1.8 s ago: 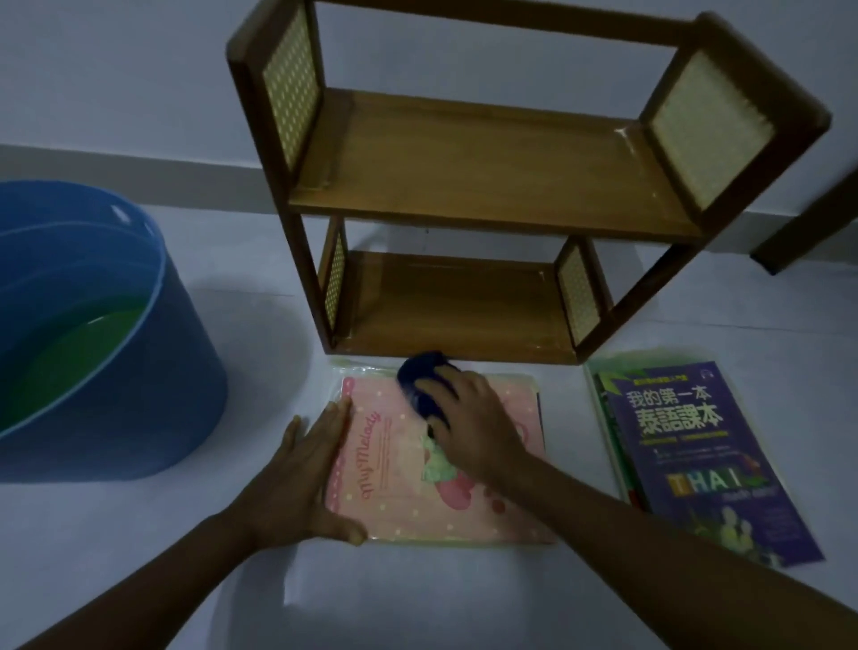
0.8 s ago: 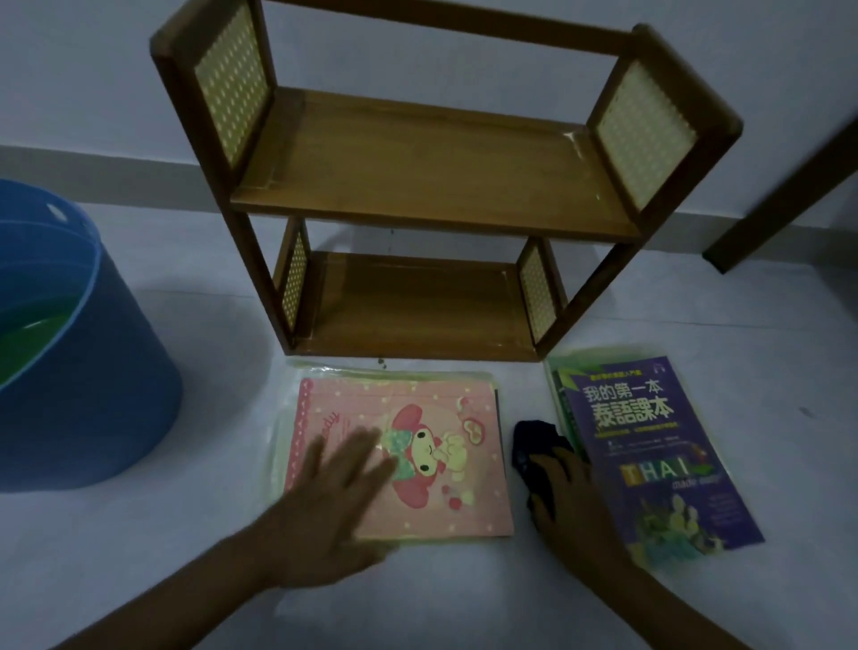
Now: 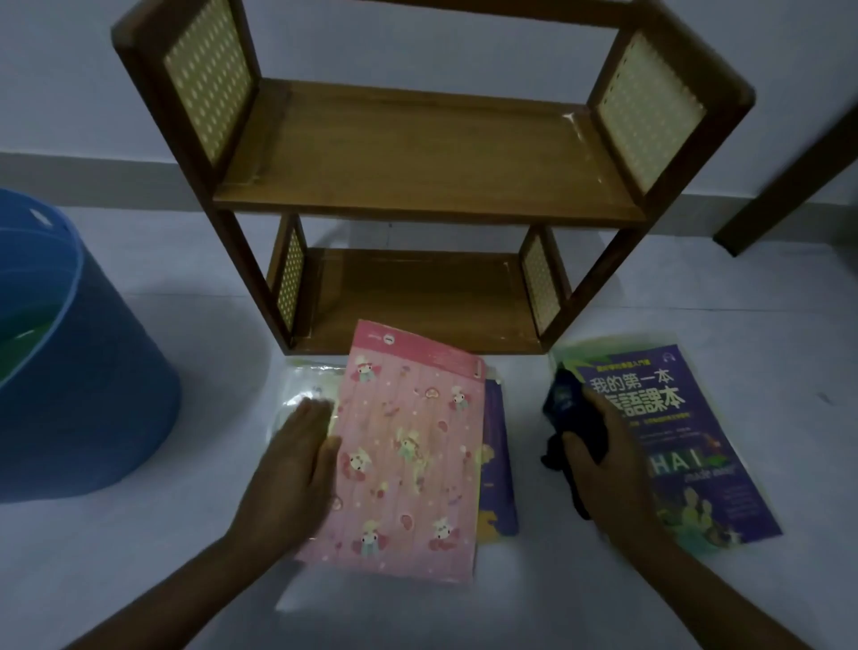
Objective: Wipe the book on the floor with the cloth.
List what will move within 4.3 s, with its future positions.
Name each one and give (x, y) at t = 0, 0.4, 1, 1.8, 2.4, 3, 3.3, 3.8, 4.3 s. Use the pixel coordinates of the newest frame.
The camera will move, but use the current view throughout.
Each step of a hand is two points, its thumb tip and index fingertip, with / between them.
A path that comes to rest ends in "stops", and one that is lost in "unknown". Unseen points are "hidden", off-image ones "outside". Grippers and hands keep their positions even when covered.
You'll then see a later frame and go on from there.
dark blue cloth: (572, 422) (385, 452) (462, 410) (571, 523) (571, 523) (571, 523) (571, 523) (535, 477) (392, 454)
pink My Melody notebook: (402, 453) (400, 468) (400, 468) (400, 468) (434, 364) (676, 410) (655, 445) stops
left hand: (344, 434)/(357, 411) (339, 473)/(349, 420) (338, 480)/(346, 424) (338, 481)/(349, 426) (381, 393)/(352, 344) (692, 449)/(625, 391) (630, 427)/(593, 374) (375, 510)/(357, 421) (342, 534)/(303, 414)
right hand: (564, 429)/(579, 390) (405, 489)/(376, 464) (459, 461)/(447, 420) (464, 566)/(437, 508) (519, 355)/(505, 340) (745, 403)/(766, 374) (706, 434)/(721, 419) (535, 524)/(529, 461) (388, 504)/(386, 465)

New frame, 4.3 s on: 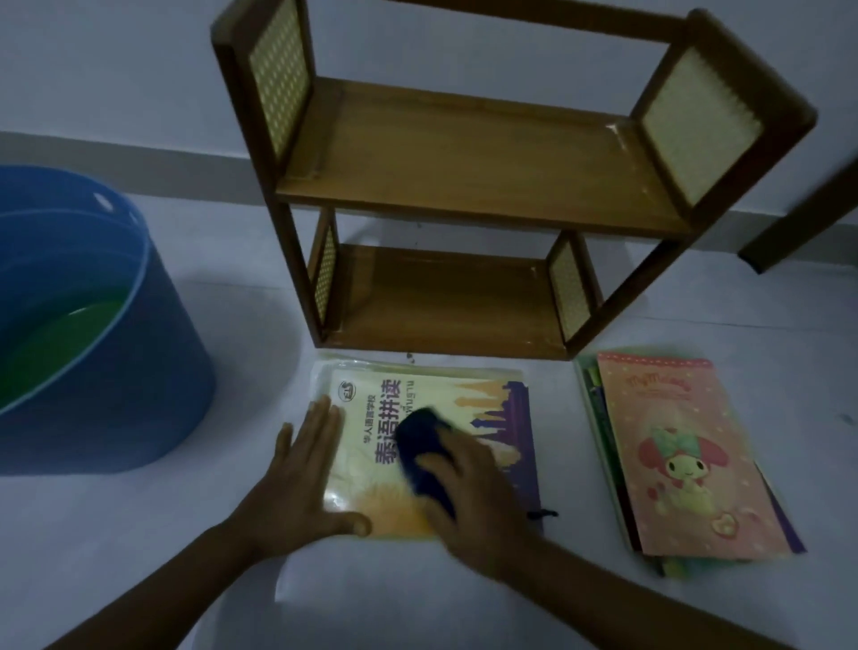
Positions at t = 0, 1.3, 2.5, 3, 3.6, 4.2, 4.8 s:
dark blue cloth: (422, 449) (492, 439) (569, 466) (610, 549) (571, 457) (373, 531) (443, 364)
yellow Thai textbook in plastic sleeve: (422, 453) (422, 453) (429, 440) (466, 424) (432, 466) stops
left hand: (374, 525)/(337, 405) (371, 533)/(332, 408) (419, 495)/(430, 471) (407, 382)/(419, 398) (386, 502)/(370, 398) (370, 460)/(368, 405) (370, 463)/(363, 402)
right hand: (419, 498)/(416, 460) (492, 487)/(485, 448) (567, 508)/(563, 461) (534, 415)/(534, 380) (560, 524)/(563, 467) (398, 573)/(359, 550) (426, 383)/(417, 353)

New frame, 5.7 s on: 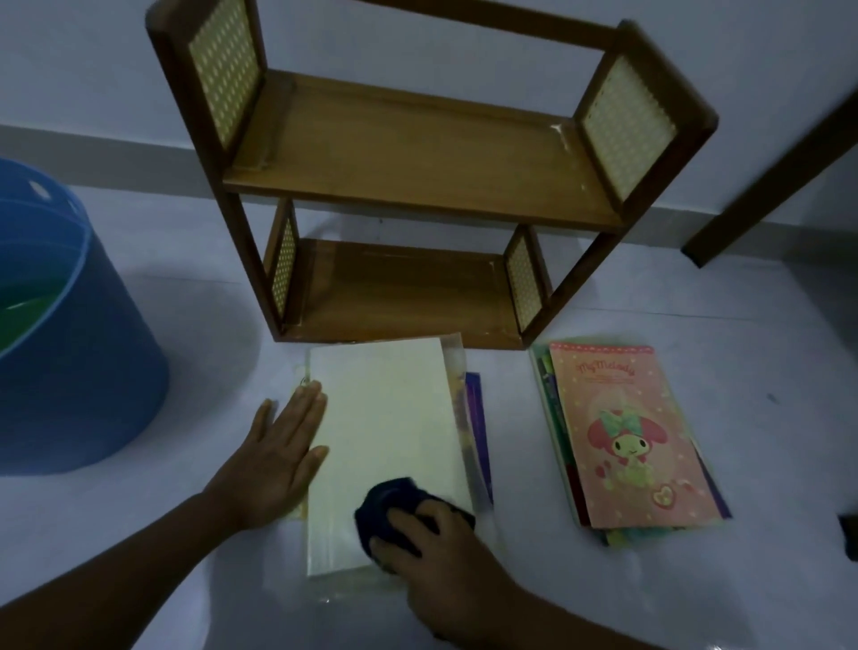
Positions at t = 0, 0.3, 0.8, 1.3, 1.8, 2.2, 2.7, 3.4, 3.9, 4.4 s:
dark blue cloth: (399, 512) (538, 452) (552, 489) (552, 489) (552, 489) (552, 489) (552, 489) (431, 409) (352, 388) (332, 470)
yellow Thai textbook in plastic sleeve: (386, 453) (386, 453) (390, 455) (421, 328) (477, 356) (659, 425) (635, 448) (641, 444) stops
left hand: (321, 446)/(321, 395) (319, 445)/(320, 395) (314, 446)/(322, 396) (338, 364)/(324, 356) (425, 365)/(406, 336) (593, 397)/(604, 387) (536, 431)/(539, 383) (315, 506)/(297, 394) stops
right hand: (404, 570)/(373, 541) (538, 458)/(539, 420) (467, 510)/(442, 496) (532, 310)/(538, 272) (540, 371)/(545, 350) (716, 415)/(720, 388) (686, 421)/(707, 390) (420, 438)/(428, 392) (356, 447)/(341, 390) (351, 524)/(319, 489)

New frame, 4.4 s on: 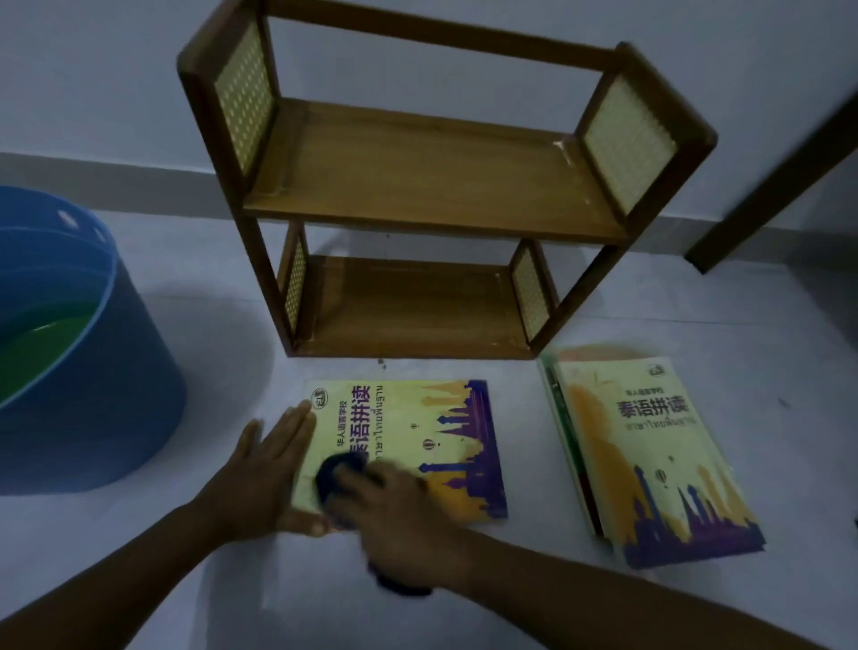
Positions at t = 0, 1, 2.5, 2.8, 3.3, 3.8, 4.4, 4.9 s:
dark blue cloth: (349, 485) (527, 452) (437, 473) (422, 408) (418, 389) (500, 437) (533, 480) (533, 480)
yellow Thai textbook: (399, 449) (399, 451) (413, 476) (413, 476) (413, 476) (413, 476) (416, 472) (419, 379)
left hand: (333, 523)/(310, 409) (404, 522)/(381, 471) (362, 515)/(349, 405) (363, 513)/(350, 401) (363, 512)/(345, 393) (364, 516)/(344, 394) (358, 524)/(342, 401) (332, 418)/(348, 386)
right hand: (367, 539)/(336, 504) (514, 473)/(519, 417) (453, 517)/(435, 486) (450, 443)/(432, 408) (429, 428)/(414, 402) (521, 473)/(515, 441) (474, 487)/(495, 474) (533, 370)/(511, 375)

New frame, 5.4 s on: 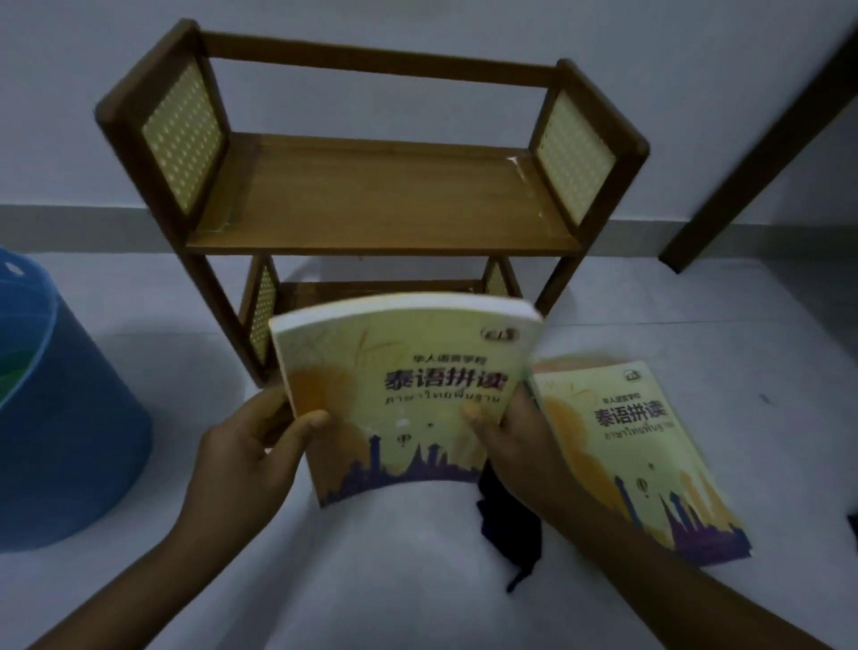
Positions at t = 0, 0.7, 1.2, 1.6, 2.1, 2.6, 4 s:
dark blue cloth: (511, 523) (511, 523) (493, 452) (641, 418) (679, 410) (662, 424) (448, 449)
yellow Thai textbook: (405, 399) (662, 471) (648, 469) stops
left hand: (321, 420)/(334, 389) (592, 454)/(566, 438) (473, 392)/(465, 379) (574, 468)/(561, 378) (614, 510)/(573, 394) (599, 519)/(577, 396) (305, 441)/(312, 428)
right hand: (468, 405)/(463, 384) (693, 436)/(686, 411) (486, 496)/(487, 439) (636, 416)/(636, 385) (683, 448)/(676, 418) (655, 473)/(655, 437) (439, 398)/(430, 394)

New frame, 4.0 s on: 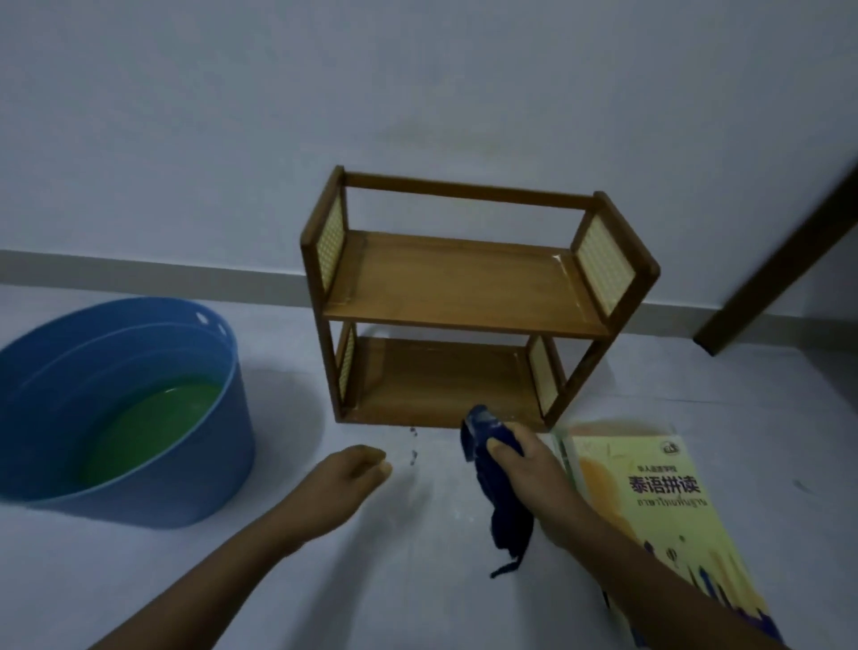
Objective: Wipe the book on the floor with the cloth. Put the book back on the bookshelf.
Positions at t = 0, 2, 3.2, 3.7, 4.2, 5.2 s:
dark blue cloth: (497, 480) (483, 541) (537, 538) stops
pink My Melody notebook: hidden hidden hidden (700, 403) (546, 358) hidden
yellow Thai textbook in plastic sleeve: hidden hidden hidden (728, 421) (560, 386) (421, 416)
yellow Thai textbook: (664, 523) (664, 523) (668, 534) (711, 533) (551, 461) (414, 476)
left hand: (391, 461)/(391, 454) (470, 531)/(460, 476) (632, 528)/(621, 531) (658, 522)/(647, 485) (498, 469)/(484, 442) (378, 485)/(382, 441)
right hand: (490, 441)/(484, 437) (481, 527)/(478, 508) (685, 485)/(697, 501) (760, 526)/(750, 500) (595, 466)/(595, 429) (463, 497)/(463, 468)

